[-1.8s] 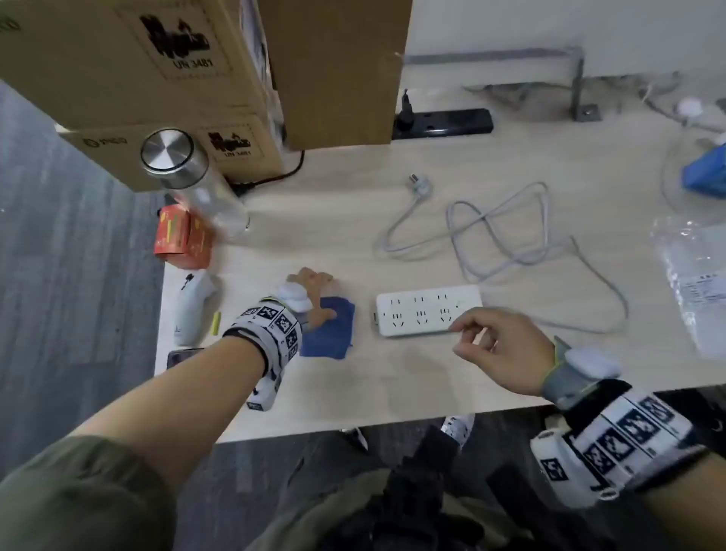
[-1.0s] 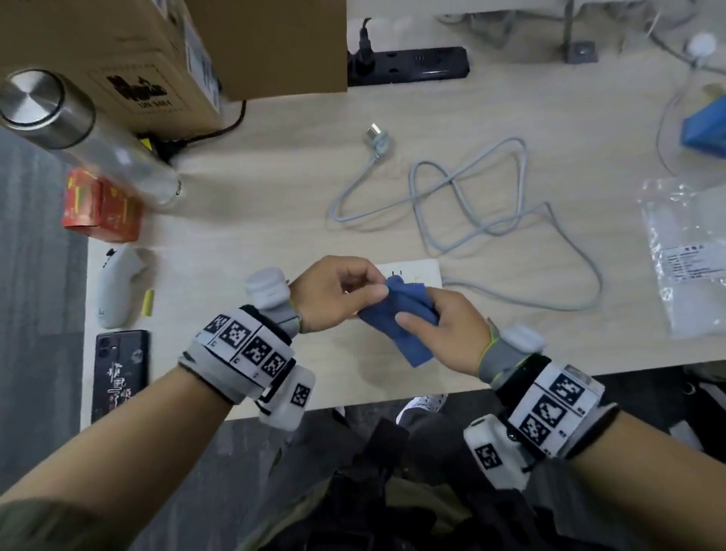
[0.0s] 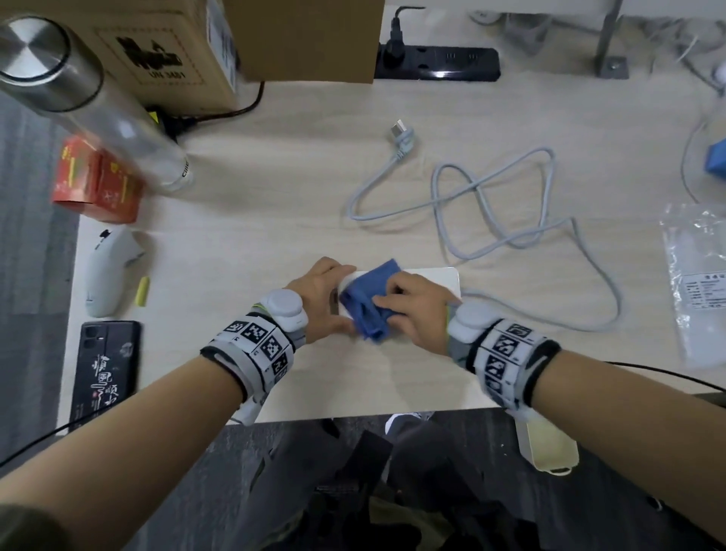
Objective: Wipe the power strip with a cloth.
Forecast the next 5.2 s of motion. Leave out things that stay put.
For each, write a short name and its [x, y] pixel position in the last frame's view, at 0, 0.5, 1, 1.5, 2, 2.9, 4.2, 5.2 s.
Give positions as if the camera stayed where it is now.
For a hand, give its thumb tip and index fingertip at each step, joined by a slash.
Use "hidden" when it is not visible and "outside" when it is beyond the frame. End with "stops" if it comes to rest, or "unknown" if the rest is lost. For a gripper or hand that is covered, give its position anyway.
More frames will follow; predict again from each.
blue cloth: [369, 299] [448, 291] [404, 291] [353, 280] [440, 283] [399, 279] [460, 294] [476, 280]
white power strip with grey cable: [404, 282] [400, 296] [387, 296] [417, 288] [397, 296] [380, 298] [403, 295] [397, 292]
left hand: [356, 324]/[355, 272] [355, 324]/[353, 267] [355, 324]/[353, 268] [362, 324]/[358, 287] [356, 324]/[353, 268] [356, 325]/[353, 269] [357, 327]/[356, 273] [354, 307]/[360, 286]
right hand: [391, 319]/[384, 310] [471, 295]/[453, 292] [423, 303]/[409, 294] [361, 321]/[364, 308] [459, 289]/[455, 296] [419, 288]/[410, 287] [482, 315]/[470, 306] [497, 276]/[485, 272]

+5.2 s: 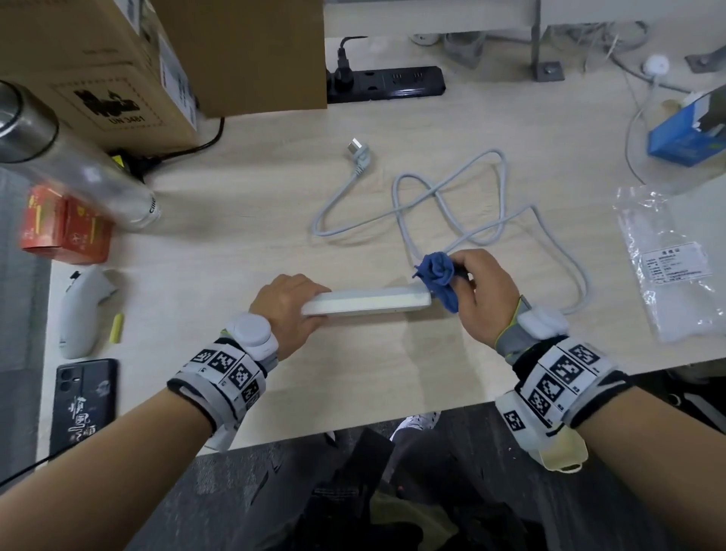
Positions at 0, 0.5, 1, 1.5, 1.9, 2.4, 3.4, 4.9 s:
blue cloth: [438, 278] [348, 293] [418, 283] [317, 307] [390, 302] [322, 311] [394, 301] [399, 290]
white power strip with grey cable: [366, 300] [326, 305] [365, 302] [406, 297] [361, 303] [408, 295] [359, 303] [351, 301]
left hand: [325, 319]/[330, 298] [327, 318]/[326, 301] [325, 318]/[328, 299] [321, 317]/[315, 313] [320, 316]/[325, 298] [321, 318]/[312, 267] [325, 320]/[316, 286] [320, 311]/[308, 286]
right hand: [457, 272]/[445, 270] [361, 301]/[361, 306] [426, 283]/[428, 285] [335, 320]/[333, 317] [406, 303]/[398, 298] [360, 327]/[336, 312] [443, 322]/[408, 297] [424, 294]/[407, 279]

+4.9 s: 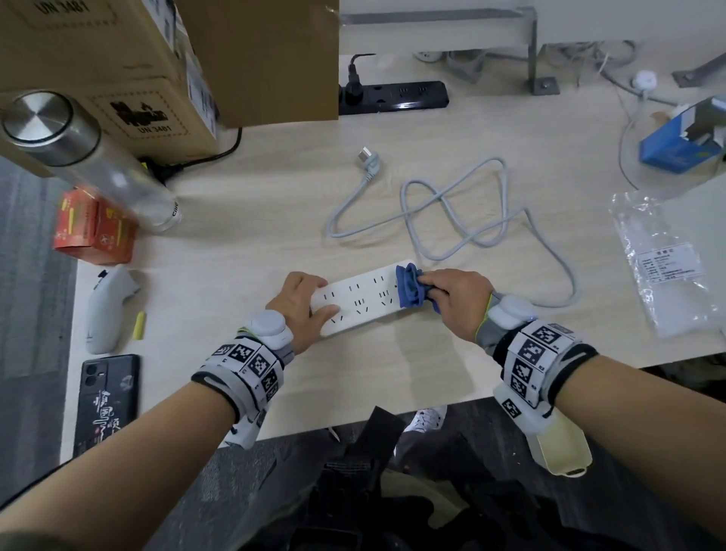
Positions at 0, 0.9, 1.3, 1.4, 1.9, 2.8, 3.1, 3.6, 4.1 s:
blue cloth: [411, 286] [433, 263] [418, 258] [418, 257] [421, 285] [329, 300] [367, 293] [345, 294] [422, 285]
white power strip with grey cable: [364, 298] [367, 268] [366, 282] [364, 274] [370, 291] [407, 285] [339, 296] [323, 296] [365, 293]
left hand: [335, 307]/[323, 284] [312, 271]/[320, 267] [334, 304]/[324, 275] [331, 291]/[325, 272] [326, 301]/[332, 284] [325, 307]/[332, 299] [323, 309]/[329, 291] stops
right hand: [434, 289]/[418, 276] [453, 271]/[438, 258] [435, 263]/[425, 251] [435, 265]/[424, 254] [439, 290]/[427, 282] [345, 309]/[342, 303] [376, 300]/[376, 296] [365, 308]/[359, 305] [442, 289]/[433, 284]

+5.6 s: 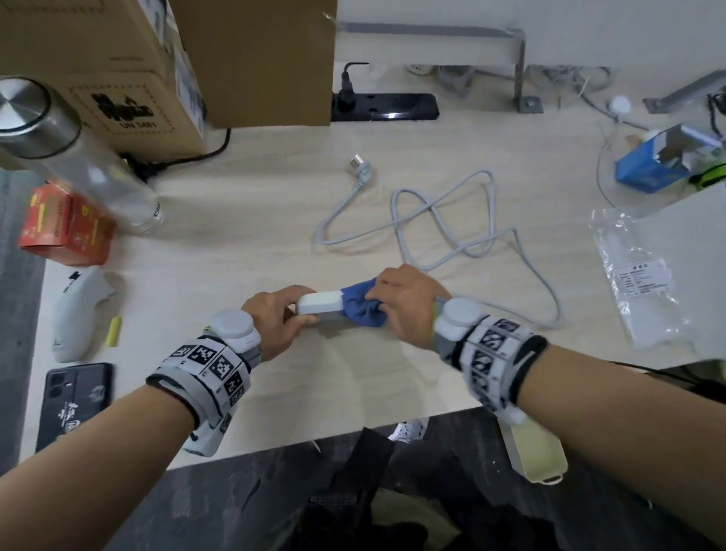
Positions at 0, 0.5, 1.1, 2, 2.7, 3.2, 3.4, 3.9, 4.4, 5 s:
blue cloth: [362, 303] [305, 311] [374, 295] [414, 289] [403, 307] [346, 336] [306, 338] [387, 325] [360, 315] [396, 316]
white power strip with grey cable: [330, 303] [398, 293] [343, 300] [361, 314] [364, 331] [322, 335] [384, 323] [356, 332] [348, 336] [356, 330]
left hand: [313, 315]/[317, 298] [303, 318]/[312, 299] [312, 311]/[316, 293] [315, 303]/[312, 300] [326, 370]/[315, 304] [327, 364]/[318, 312] [324, 355]/[323, 315] [324, 363]/[317, 312] stops
right hand: [386, 304]/[378, 310] [332, 317]/[326, 316] [391, 296]/[385, 299] [439, 286]/[428, 282] [423, 314]/[415, 308] [364, 357]/[359, 346] [324, 357]/[323, 351] [403, 337]/[398, 333] [376, 329]/[371, 324] [414, 331]/[409, 319]

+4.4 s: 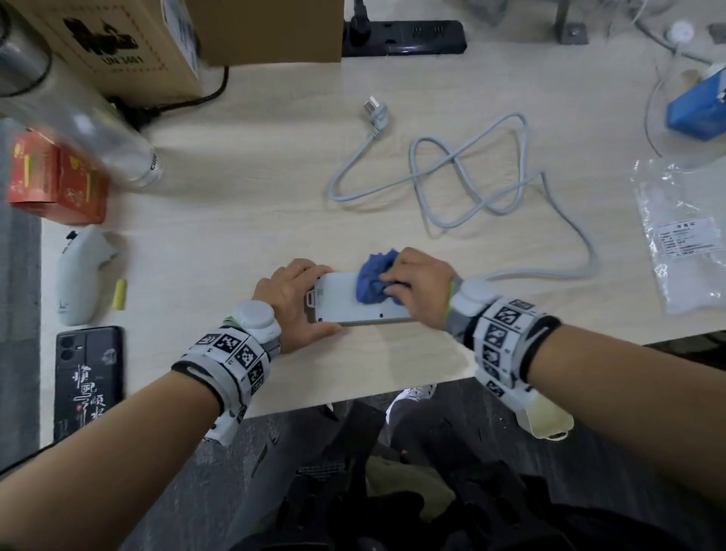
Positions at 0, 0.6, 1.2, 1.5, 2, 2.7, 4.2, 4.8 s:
blue cloth: [375, 278] [414, 279] [324, 292] [418, 274] [321, 294] [345, 300] [449, 251] [472, 231]
white power strip with grey cable: [363, 300] [371, 294] [388, 279] [374, 293] [401, 280] [390, 282] [391, 289] [366, 257]
left hand: [342, 329]/[331, 275] [340, 327]/[330, 274] [344, 321]/[333, 276] [343, 327]/[331, 273] [342, 322]/[334, 280] [343, 327]/[333, 273] [364, 315]/[354, 252] [318, 267]/[320, 246]
right hand: [393, 293]/[387, 288] [433, 295]/[428, 282] [345, 320]/[331, 311] [430, 291]/[426, 287] [336, 308]/[323, 304] [361, 315]/[350, 317] [470, 265]/[450, 268] [488, 241]/[479, 234]

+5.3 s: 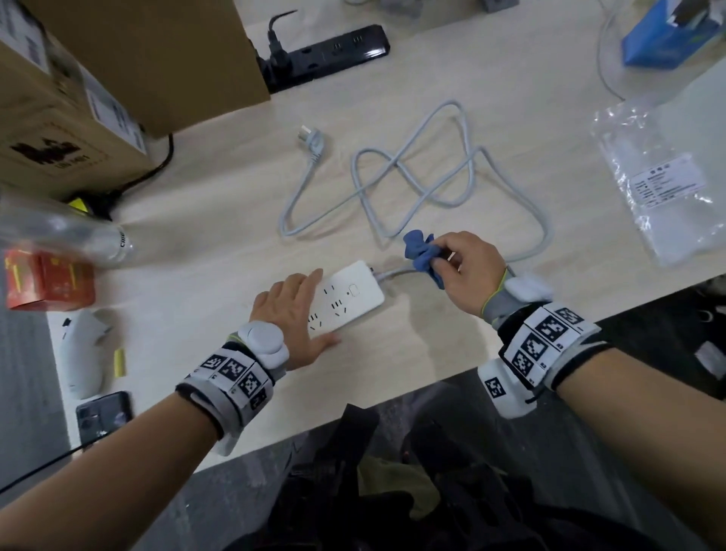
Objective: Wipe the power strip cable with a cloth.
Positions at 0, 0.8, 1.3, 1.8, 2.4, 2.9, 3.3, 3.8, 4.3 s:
blue cloth: [422, 252] [403, 229] [409, 193] [412, 168] [436, 193] [485, 164] [499, 123] [456, 124] [436, 146]
white power strip with grey cable: [336, 300] [360, 252] [356, 216] [375, 210] [387, 258] [353, 292] [344, 302] [346, 287] hidden
left hand: [341, 336]/[317, 269] [380, 284]/[344, 238] [374, 249]/[338, 194] [383, 243]/[358, 173] [386, 295]/[377, 223] [336, 315]/[367, 259] [324, 326]/[351, 278] [376, 300]/[358, 248] [370, 233]/[380, 247]
right hand: [437, 262]/[427, 256] [409, 222]/[400, 226] [423, 195]/[410, 200] [410, 155]/[392, 176] [440, 174]/[461, 173] [478, 155]/[479, 160] [506, 108]/[495, 119] [464, 105]/[442, 116] [471, 107]/[419, 125]

